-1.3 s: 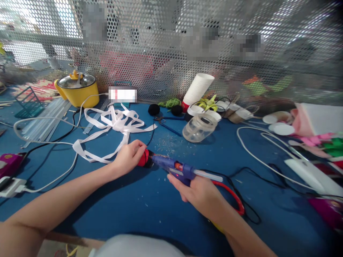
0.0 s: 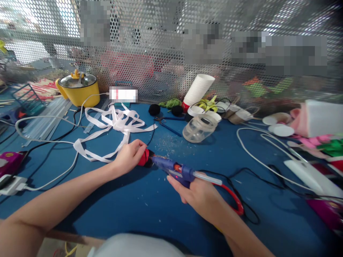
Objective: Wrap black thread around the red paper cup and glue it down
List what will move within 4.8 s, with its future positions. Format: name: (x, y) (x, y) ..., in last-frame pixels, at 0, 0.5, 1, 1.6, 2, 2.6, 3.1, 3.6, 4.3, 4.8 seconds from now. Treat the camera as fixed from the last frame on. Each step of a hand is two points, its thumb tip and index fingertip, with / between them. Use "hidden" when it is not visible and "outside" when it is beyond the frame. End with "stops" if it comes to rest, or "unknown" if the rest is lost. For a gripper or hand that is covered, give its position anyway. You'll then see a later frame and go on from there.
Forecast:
blue hot glue gun: (178, 171) (179, 170) (178, 171) (178, 171) (178, 170) (177, 171) (177, 171) (177, 166) (176, 161) (175, 159)
right hand: (179, 182)/(167, 181) (176, 180)/(166, 180) (177, 183)/(166, 180) (174, 182)/(165, 180) (171, 176)/(167, 180) (171, 176)/(163, 178) (172, 177)/(166, 175) (168, 176)/(179, 194) (168, 167)/(174, 181) (168, 166)/(172, 177)

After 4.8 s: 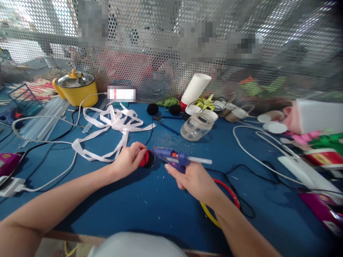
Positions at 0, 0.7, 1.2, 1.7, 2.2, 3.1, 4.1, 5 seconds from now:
blue hot glue gun: (174, 157) (177, 164) (176, 166) (174, 171) (175, 167) (177, 160) (214, 135) (214, 120)
right hand: (167, 164)/(171, 175) (169, 172)/(178, 187) (170, 178)/(173, 188) (169, 174)/(166, 179) unknown

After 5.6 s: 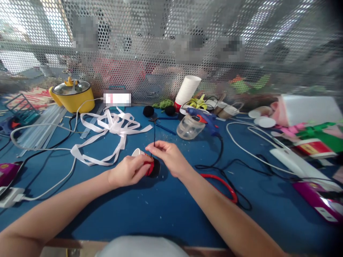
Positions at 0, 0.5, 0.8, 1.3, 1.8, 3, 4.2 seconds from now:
red paper cup: (148, 166) (145, 165) (149, 169) (150, 170) (150, 171) (140, 152) (147, 167)
black thread: (154, 140) (162, 142) (160, 143) (158, 144) (154, 144) (153, 135) (143, 134)
left hand: (147, 165)/(152, 163) (146, 153)/(146, 156) (149, 159)/(149, 161) (148, 162)/(150, 163) (146, 163)/(151, 164) (140, 142)/(140, 141) (152, 156)/(150, 159)
right hand: (147, 147)/(147, 150) (159, 138)/(158, 145) (157, 139)/(157, 146) (154, 142)/(155, 151) (150, 147)/(153, 157) (144, 155)/(148, 151) (153, 143)/(138, 142)

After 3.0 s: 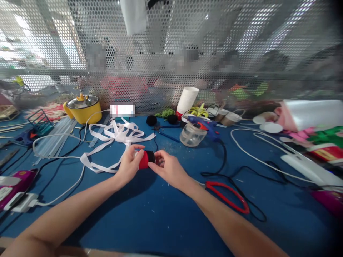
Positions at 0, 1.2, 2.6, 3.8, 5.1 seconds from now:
red paper cup: (144, 159) (151, 173) (145, 167) stops
blue hot glue gun: (204, 125) (204, 125) (214, 124) (177, 171) (178, 171)
black thread: (156, 143) (146, 142) stops
left hand: (144, 150)/(144, 148) (156, 163)/(155, 167) (148, 158)/(147, 161) stops
right hand: (149, 162)/(152, 159) (157, 149)/(142, 150) (202, 130)/(202, 132) (169, 177)/(171, 182) (170, 175)/(177, 189)

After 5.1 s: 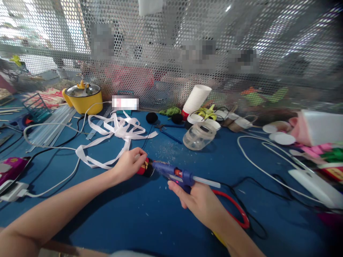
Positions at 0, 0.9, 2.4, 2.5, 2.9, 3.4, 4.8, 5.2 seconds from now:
right hand: (169, 180)/(175, 194) (168, 185)/(178, 203) unknown

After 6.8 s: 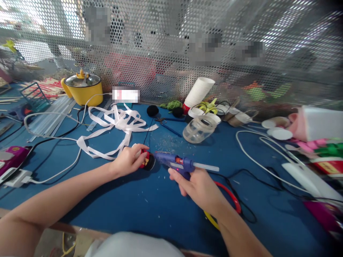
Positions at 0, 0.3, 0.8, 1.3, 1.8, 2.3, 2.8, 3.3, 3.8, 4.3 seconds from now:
blue hot glue gun: (178, 163) (177, 160) (180, 161) (227, 122) (215, 123) stops
black thread: (148, 133) (148, 133) (148, 133) (148, 133) (148, 133) (150, 139) (157, 138) (158, 139) (155, 141) (154, 140)
left hand: (145, 154)/(148, 149) (145, 154)/(149, 149) (145, 153)/(147, 148) (144, 152)/(147, 147) (143, 151)/(146, 146) (146, 158)/(151, 145) (146, 151)/(147, 139) (147, 153)/(148, 142) (147, 157)/(151, 144) (147, 158)/(151, 145)
right hand: (170, 168)/(175, 180) (169, 165)/(172, 178) (171, 167)/(175, 180) (212, 125)/(213, 131) (223, 117)/(216, 131) (150, 146)/(151, 159) (151, 144)/(152, 148) (153, 142)/(157, 148) (151, 145)/(154, 152) (149, 147)/(155, 154)

